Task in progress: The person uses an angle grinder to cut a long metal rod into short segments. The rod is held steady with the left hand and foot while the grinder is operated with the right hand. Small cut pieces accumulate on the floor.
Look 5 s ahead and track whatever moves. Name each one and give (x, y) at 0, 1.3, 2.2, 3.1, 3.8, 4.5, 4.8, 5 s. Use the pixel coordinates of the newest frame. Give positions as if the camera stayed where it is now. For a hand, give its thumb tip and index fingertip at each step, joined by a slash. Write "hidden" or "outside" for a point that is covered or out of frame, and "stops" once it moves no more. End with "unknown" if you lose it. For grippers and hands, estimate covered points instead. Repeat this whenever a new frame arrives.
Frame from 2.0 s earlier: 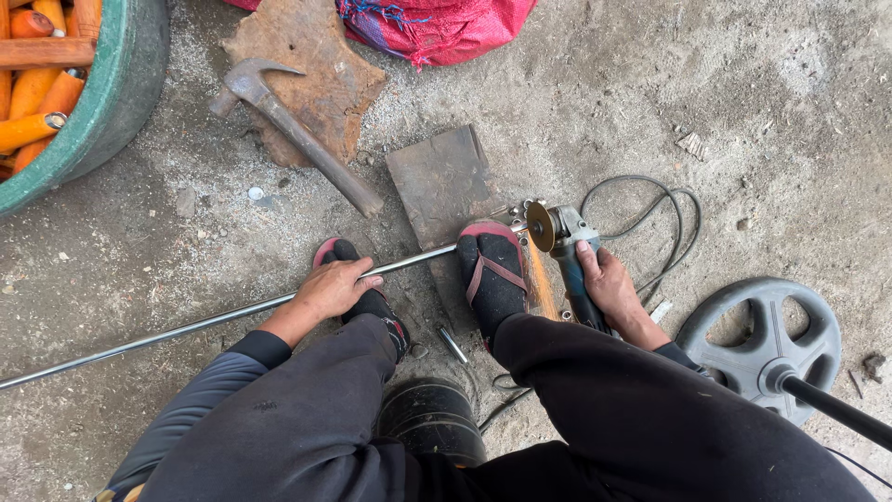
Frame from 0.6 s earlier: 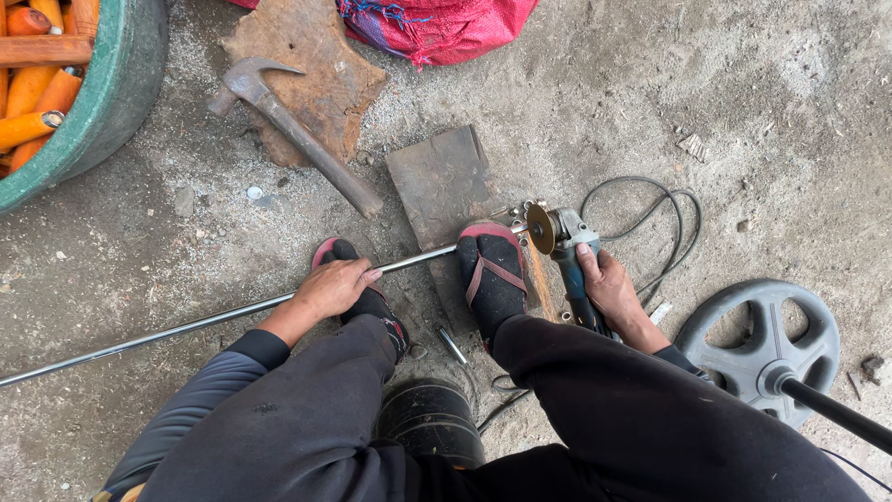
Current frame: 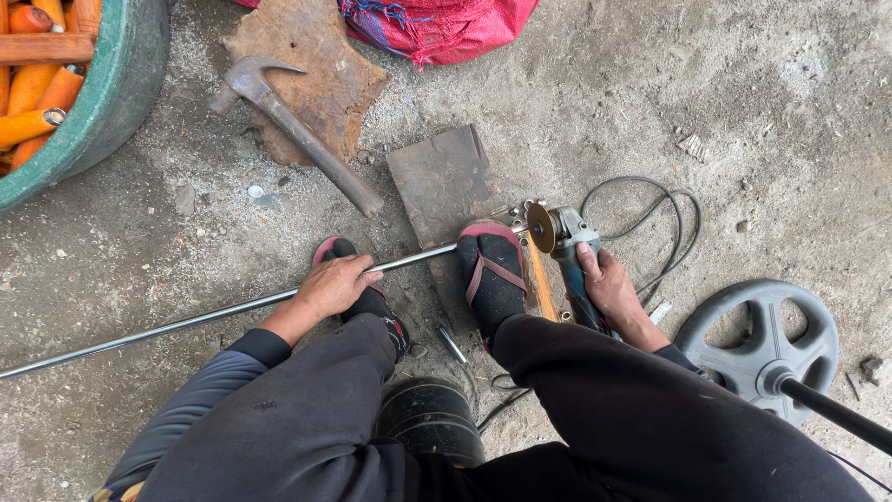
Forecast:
angle grinder: (573, 259) (574, 257) (572, 258) (580, 246) (582, 244) (583, 242) (580, 243) (586, 239)
long shiny metal rod: (261, 303) (263, 300) (262, 297) (270, 274) (277, 273) stops
left hand: (380, 273)/(366, 275) (403, 264)/(387, 265) (404, 267)/(388, 263) (412, 240)/(399, 242) stops
right hand: (582, 244)/(583, 266) (586, 245)/(585, 262) (582, 245)/(585, 265) (589, 230)/(588, 243) (591, 227)/(589, 243) (593, 226)/(589, 243) (590, 227)/(589, 242) (602, 221)/(589, 234)

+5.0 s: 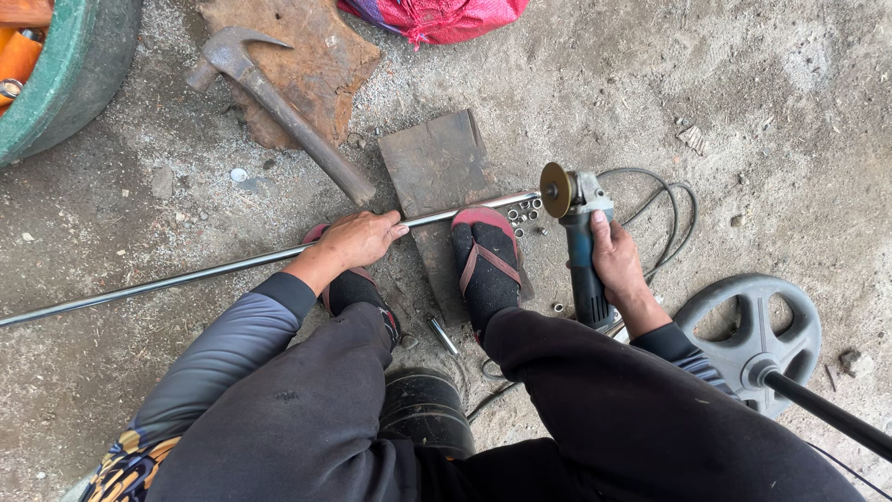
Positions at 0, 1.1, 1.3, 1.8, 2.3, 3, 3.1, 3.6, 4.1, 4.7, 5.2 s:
right hand: (600, 212)/(585, 225) (585, 217)/(585, 243) stops

